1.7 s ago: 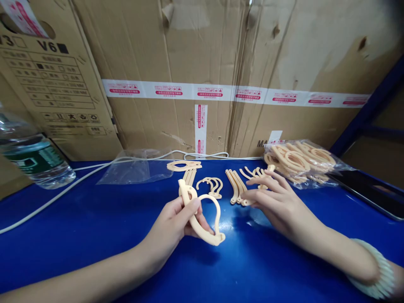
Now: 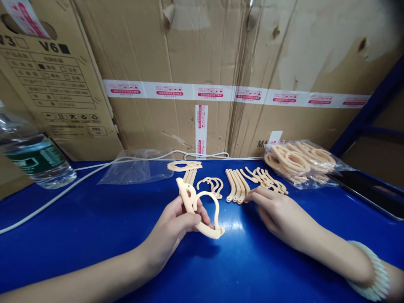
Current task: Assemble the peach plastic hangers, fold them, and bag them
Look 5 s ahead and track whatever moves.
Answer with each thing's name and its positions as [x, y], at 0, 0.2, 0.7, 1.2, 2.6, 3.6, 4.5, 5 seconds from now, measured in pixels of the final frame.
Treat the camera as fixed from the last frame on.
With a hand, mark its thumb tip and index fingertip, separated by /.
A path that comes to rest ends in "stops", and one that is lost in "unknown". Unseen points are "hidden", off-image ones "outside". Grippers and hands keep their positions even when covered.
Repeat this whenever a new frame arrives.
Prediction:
peach plastic folding hanger: [194, 215] [194, 214] [196, 214] [195, 213] [209, 201] [222, 237] [188, 235] [204, 229]
peach hanger hook: [213, 203] [213, 200] [215, 200] [214, 200] [216, 232] [203, 280] [211, 233] [222, 217]
small peach hanger clip: [191, 193] [191, 192] [193, 192] [192, 192] [236, 211] [248, 241] [264, 178] hidden
left hand: [206, 214]/[202, 209] [208, 213]/[204, 206] [208, 211]/[204, 204] [207, 210]/[205, 206] [209, 204]/[216, 205] [217, 241]/[207, 253] [207, 199]/[205, 208] [213, 205]/[207, 207]
right hand: [260, 205]/[249, 207] [260, 207]/[247, 211] [239, 238]/[225, 200] [240, 231]/[228, 202] [251, 213]/[240, 204] [238, 249]/[256, 272] [278, 183]/[260, 181] [240, 259]/[221, 238]

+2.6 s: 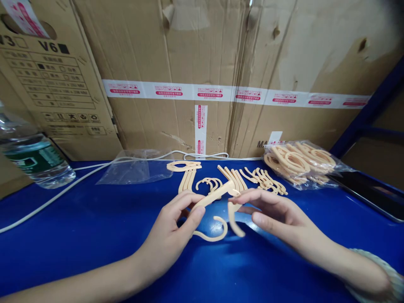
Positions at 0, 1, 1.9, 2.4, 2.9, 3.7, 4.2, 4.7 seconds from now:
peach plastic folding hanger: [207, 202] [220, 238] [186, 236] [202, 231] [205, 224] [195, 224] [198, 234] [179, 190]
peach hanger hook: [215, 233] [201, 281] [210, 234] [221, 218] [248, 222] [253, 221] [249, 231] [248, 215]
small peach hanger clip: [234, 212] [246, 243] [263, 179] hidden hidden hidden hidden hidden
left hand: [207, 205]/[215, 206] [216, 242]/[205, 254] [206, 200]/[204, 209] [211, 206]/[205, 207] [208, 202]/[201, 201] [217, 251]/[236, 248] [222, 250]/[214, 257] [192, 212]/[199, 222]
right hand: [249, 214]/[239, 205] [236, 251]/[254, 274] [278, 184]/[259, 182] [238, 260]/[219, 239] [237, 246]/[236, 241] [243, 239]/[239, 245] [239, 250]/[236, 261] [244, 225]/[240, 229]

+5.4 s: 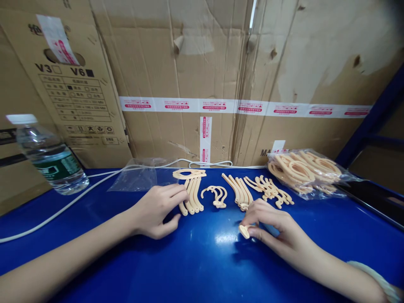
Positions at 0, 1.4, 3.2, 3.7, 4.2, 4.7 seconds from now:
peach plastic folding hanger: [189, 173] [190, 172] [210, 220] [208, 213] [228, 232] [213, 224]
peach hanger hook: [251, 224] [215, 194] stops
peach hanger hook: hidden hidden hidden hidden [226, 239] [208, 211]
left hand: [177, 216]/[187, 208] [186, 174]/[192, 173] [212, 228]/[224, 224] [219, 223]/[223, 206] [219, 229]/[225, 215] [203, 208]/[203, 208]

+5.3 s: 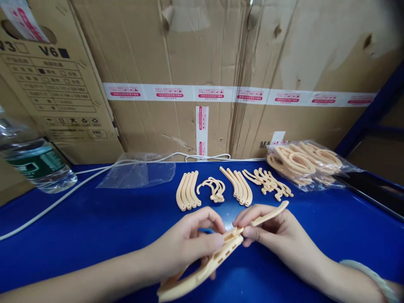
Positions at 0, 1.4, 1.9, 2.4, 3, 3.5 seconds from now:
peach plastic folding hanger: [205, 265] [196, 281] [192, 243] [206, 241] [214, 236] [213, 228]
curved peach hanger arm: hidden hidden hidden [219, 252] [244, 233] [263, 219]
peach hanger hook: hidden hidden hidden [212, 252] [219, 232] [224, 219]
small peach hanger clip: [268, 216] [239, 244] [274, 159] [273, 166] hidden hidden
left hand: [233, 240]/[223, 237] [227, 235]/[219, 264] [216, 202]/[219, 216] [212, 201]/[216, 205] [222, 214]/[223, 211] [216, 213]/[223, 219]
right hand: [239, 231]/[240, 229] [262, 277]/[234, 258] [278, 169]/[271, 157] [278, 177]/[272, 172] [240, 262]/[228, 260] [245, 233]/[244, 249]

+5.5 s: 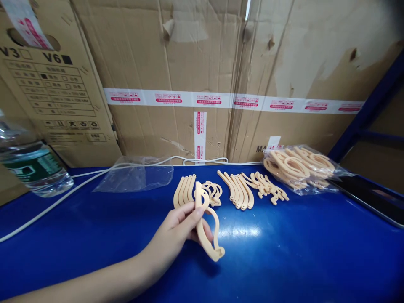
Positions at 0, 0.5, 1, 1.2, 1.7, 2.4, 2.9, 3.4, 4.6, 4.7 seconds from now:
peach plastic folding hanger: [203, 227] [202, 227] [205, 227] [205, 227] [204, 226] [203, 220] [203, 218] [204, 217] [190, 246] [185, 245]
peach hanger hook: [215, 222] [214, 222] [217, 226] [216, 227] [217, 229] [231, 238] [230, 247] [200, 243] [194, 277] [191, 265]
small peach hanger clip: [205, 199] [204, 199] [210, 204] [213, 202] [215, 204] [214, 199] [223, 218] [237, 220] [244, 230] [252, 206]
left hand: [209, 205]/[211, 216] [207, 206]/[210, 215] [215, 222]/[216, 217] [213, 220]/[219, 207] [214, 222]/[221, 207] [209, 216]/[215, 211] [208, 218]/[215, 208] [202, 219]/[214, 209] [210, 225]/[203, 247] [206, 214]/[205, 235]

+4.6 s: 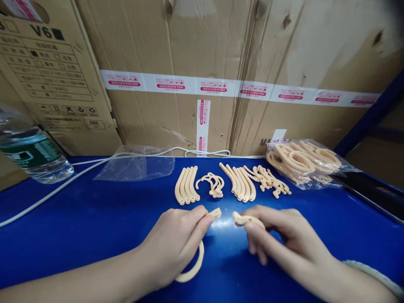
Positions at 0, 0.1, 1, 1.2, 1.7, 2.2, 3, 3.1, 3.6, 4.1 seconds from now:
peach plastic folding hanger: [193, 236] [187, 234] [197, 227] [201, 226] [214, 219] [199, 233] [174, 185] stops
peach hanger hook: [196, 265] [193, 254] [217, 216] [221, 217] [249, 215] [248, 234] [250, 209] [248, 208] [239, 187] hidden
small peach hanger clip: [249, 221] [257, 198] [265, 175] hidden hidden hidden hidden hidden hidden hidden
left hand: [212, 215]/[205, 237] [209, 205]/[207, 226] [204, 193]/[202, 194] [208, 197]/[205, 194] [206, 213]/[205, 184] [228, 257]/[217, 268] [174, 206]/[186, 202] [171, 207]/[183, 199] [175, 193]/[179, 194] [181, 197]/[184, 197]
right hand: [247, 226]/[245, 246] [254, 198]/[251, 212] [272, 180]/[255, 177] [244, 247]/[226, 228] [238, 250]/[235, 243] [235, 274]/[241, 267] [242, 221]/[240, 220] [243, 219]/[239, 217] [234, 198]/[226, 196] [244, 178]/[232, 172]

